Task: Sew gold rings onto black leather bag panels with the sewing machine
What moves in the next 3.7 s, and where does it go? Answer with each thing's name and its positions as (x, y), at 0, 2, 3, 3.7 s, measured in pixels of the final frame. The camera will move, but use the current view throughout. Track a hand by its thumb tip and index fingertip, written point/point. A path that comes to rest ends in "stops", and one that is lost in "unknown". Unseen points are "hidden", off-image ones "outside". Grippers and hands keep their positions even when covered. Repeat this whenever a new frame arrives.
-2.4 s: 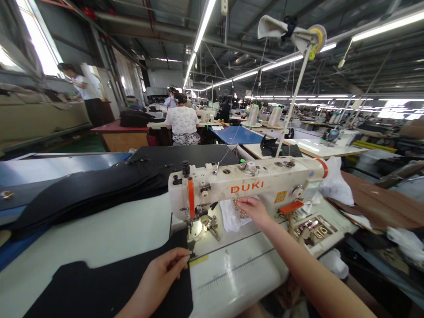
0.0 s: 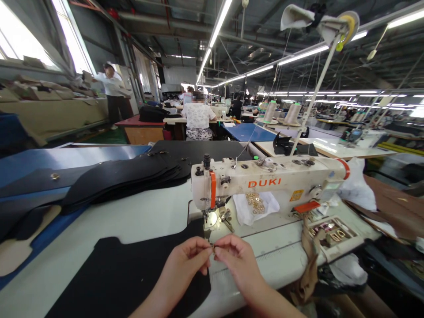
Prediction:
small gold ring: (213, 249) hidden (210, 261) (210, 267)
short black leather strip: (212, 251) hidden (204, 262) (207, 270)
left hand: (216, 248)/(212, 254) (206, 256)/(201, 264) (210, 259)/(209, 259) (207, 271)/(203, 276)
right hand: (213, 250)/(217, 249) (268, 168)/(262, 174) (210, 260)/(213, 259) (208, 285)/(209, 269)

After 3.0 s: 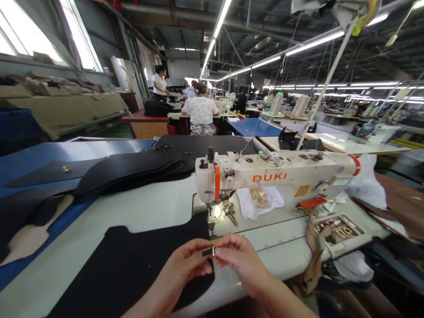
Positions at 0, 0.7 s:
left hand: (213, 249)/(212, 249) (210, 261)/(206, 266)
right hand: (213, 251)/(216, 250) (211, 274)/(212, 259)

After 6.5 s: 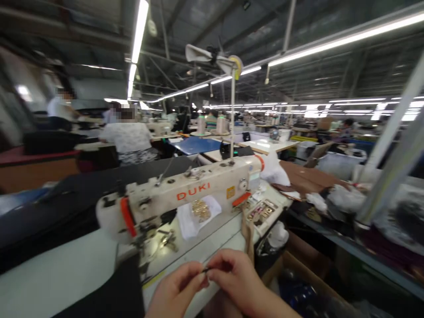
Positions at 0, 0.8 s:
short black leather strip: (206, 269) (145, 304)
left hand: (200, 281)/(203, 286) (143, 310)/(148, 311)
right hand: (206, 277)/(206, 275) (148, 311)/(150, 305)

